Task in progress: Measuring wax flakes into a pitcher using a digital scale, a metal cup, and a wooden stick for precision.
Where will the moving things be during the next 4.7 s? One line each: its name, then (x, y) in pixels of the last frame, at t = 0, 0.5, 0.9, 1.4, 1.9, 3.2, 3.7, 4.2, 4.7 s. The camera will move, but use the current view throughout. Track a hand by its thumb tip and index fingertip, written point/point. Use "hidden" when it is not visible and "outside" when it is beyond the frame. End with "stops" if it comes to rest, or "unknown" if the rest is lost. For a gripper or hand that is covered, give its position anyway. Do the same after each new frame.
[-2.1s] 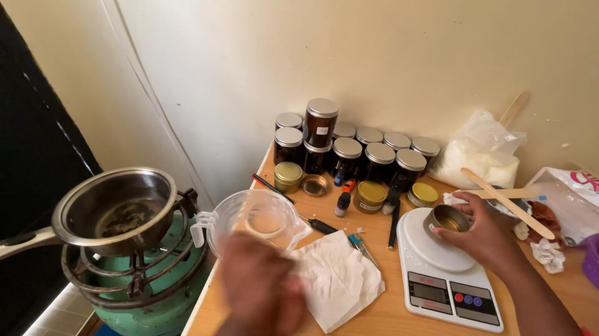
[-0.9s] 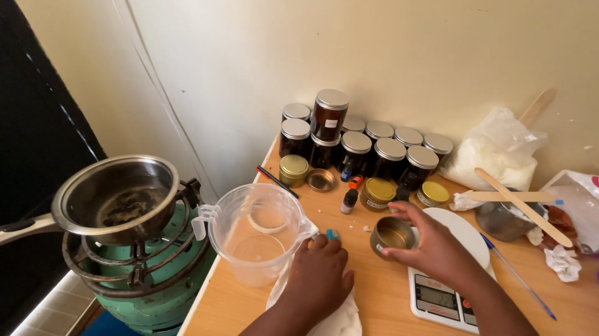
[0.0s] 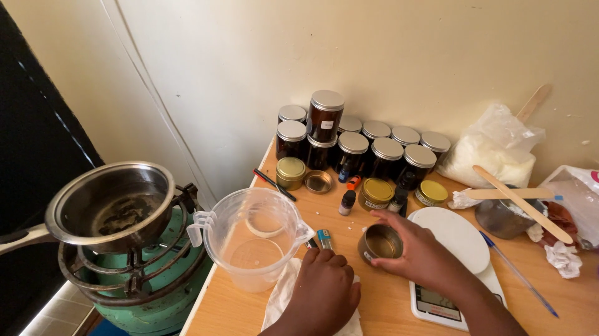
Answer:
small labelled metal tin: (381, 245) (380, 250) (381, 245) (376, 251) (376, 252) (408, 228) (531, 251) (530, 292) (533, 278)
white paper towel: (312, 303) (319, 316) stops
left hand: (358, 284)/(345, 280) (360, 283)/(349, 270) (357, 280)/(347, 249) (359, 281)/(348, 246) (360, 281)/(349, 247) (357, 281)/(346, 249) (372, 298)/(360, 281) (372, 303)/(359, 292) (366, 311)/(349, 300)
right hand: (374, 265)/(372, 213) (371, 270)/(370, 212) (372, 262)/(372, 212) (372, 270)/(366, 219) (367, 269)/(368, 213) (397, 247)/(403, 190) (517, 265)/(527, 214) (521, 302)/(528, 259) (523, 282)/(537, 241)

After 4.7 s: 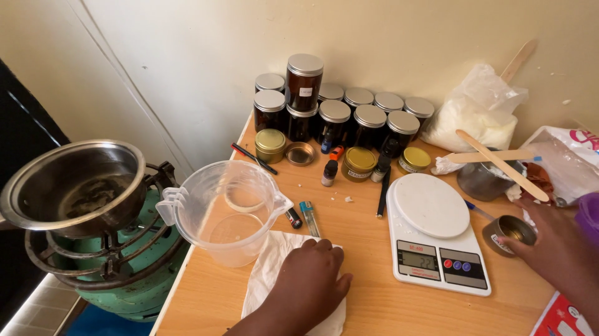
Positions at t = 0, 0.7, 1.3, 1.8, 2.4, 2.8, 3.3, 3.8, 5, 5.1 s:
white digital kitchen scale: (436, 233) (427, 239) (397, 246) (399, 249) (399, 249) (399, 249) (399, 249) (399, 249) (419, 233) (419, 235)
clear plastic measuring pitcher: (227, 213) (227, 213) (227, 213) (227, 213) (238, 172) (406, 174) (422, 187) (433, 161) stops
left hand: (349, 277)/(332, 267) (353, 270)/(340, 270) (359, 275)/(349, 271) (175, 292)/(234, 241) (117, 140)/(173, 166) (319, 114)/(337, 155) (335, 145)/(356, 145) (324, 222)/(343, 235) (353, 216)/(378, 216) (353, 217)/(379, 217)
right hand: (500, 240)/(516, 200) (432, 190)/(440, 185) (411, 194)/(416, 190) (400, 212)/(394, 198) (417, 214)/(408, 205) (457, 208)/(453, 200) (450, 222)/(448, 230) (446, 253)/(435, 245) (432, 256)/(440, 227) (432, 256)/(442, 227)

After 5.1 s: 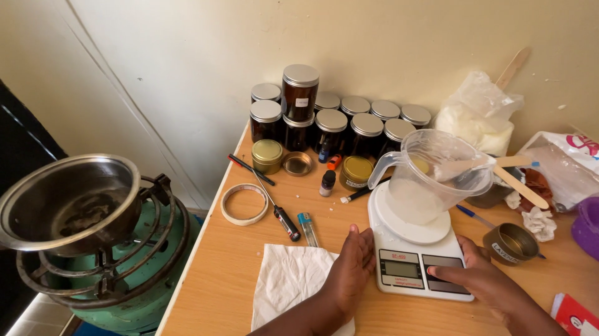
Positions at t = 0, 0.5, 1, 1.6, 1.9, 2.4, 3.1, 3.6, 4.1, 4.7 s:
left hand: (351, 229)/(377, 227) (346, 221)/(368, 224) (350, 227)/(377, 227) (357, 231)/(376, 234) (356, 229)/(375, 232) (356, 230)/(375, 234) (352, 228)/(375, 231) (351, 214)/(373, 225) (251, 203)/(280, 210) (244, 198)/(275, 206)
right hand: (431, 266)/(440, 236) (499, 225)/(508, 200) (459, 233)/(464, 214) (432, 263)/(446, 223) (452, 258)/(444, 228) (453, 268)/(445, 230) (451, 264)/(447, 228) (512, 130)/(528, 118) (508, 104)/(493, 123) (525, 94)/(513, 97)

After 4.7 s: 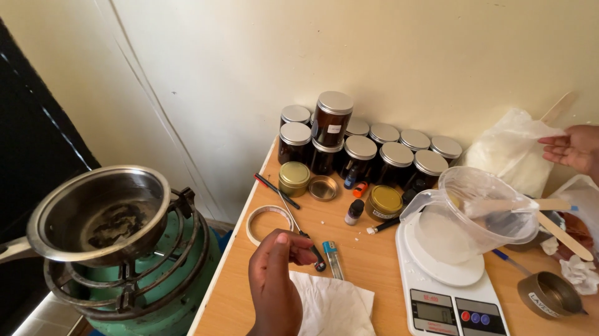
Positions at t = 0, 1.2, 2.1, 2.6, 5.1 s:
pair of flat wooden sticks: (539, 211) (539, 211) (559, 215) outside outside
left hand: (281, 237)/(312, 248) (280, 241)/(312, 253) (296, 245)/(324, 260) (296, 244)/(323, 261) (304, 247)/(332, 266)
right hand: (565, 134)/(551, 136) (569, 154)/(557, 162) (535, 216)/(533, 194) outside (553, 230)/(567, 196)

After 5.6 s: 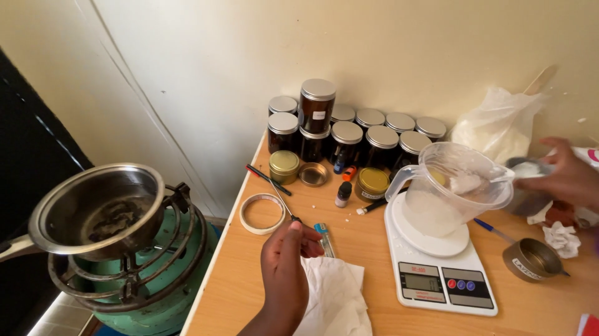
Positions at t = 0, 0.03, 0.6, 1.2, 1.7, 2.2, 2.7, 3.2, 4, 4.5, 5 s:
grey metal cup: (527, 186) (534, 181) (452, 159) (353, 171) (387, 116) (406, 119) (431, 120) (437, 126) (448, 132) (453, 136) (449, 132)
left hand: (294, 224)/(320, 240) (294, 224)/(320, 240) (407, 195)/(387, 169) (333, 164)/(352, 157) (374, 101)/(379, 106) (412, 105)/(402, 109) (445, 108)/(427, 107) (451, 114)/(434, 113) (468, 124)/(432, 104) (474, 132)/(426, 105) (469, 129)/(425, 101)
right hand: (518, 183)/(542, 139) (524, 176)/(553, 131) (460, 168)/(483, 72) (507, 142)/(502, 130) (487, 150)/(475, 150) (487, 156)/(472, 151) (488, 154)/(474, 148) (484, 153)/(472, 150) (488, 151)/(477, 148) stops

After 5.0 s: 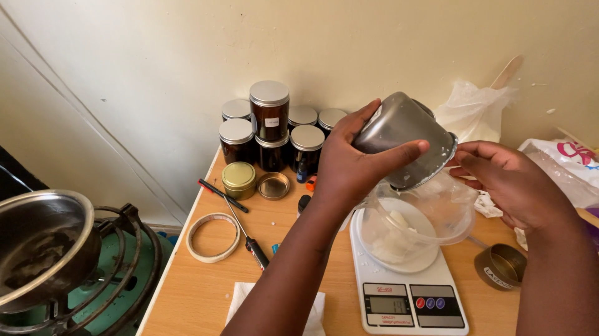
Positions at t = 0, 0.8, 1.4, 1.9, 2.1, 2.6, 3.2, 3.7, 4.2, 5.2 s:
grey metal cup: (406, 141) (411, 143) (414, 142) (414, 141) (412, 142) (413, 142) (415, 142) (405, 140) (388, 132) (290, 111)
left hand: (421, 144)/(379, 104) (427, 147)/(384, 107) (430, 147)/(385, 107) (430, 149)/(383, 105) (431, 154)/(386, 105) (430, 151)/(385, 107) (433, 155)/(391, 104) (417, 140)/(381, 111) (391, 121)/(376, 114) (245, 103)/(285, 107)
right hand: (455, 153)/(447, 152) (468, 145)/(458, 106) (459, 155)/(460, 100) (473, 154)/(463, 102) (470, 160)/(451, 113) (482, 156)/(486, 96) (464, 174)/(451, 112) (474, 166)/(480, 95) (489, 152)/(495, 96) (512, 161)/(494, 134)

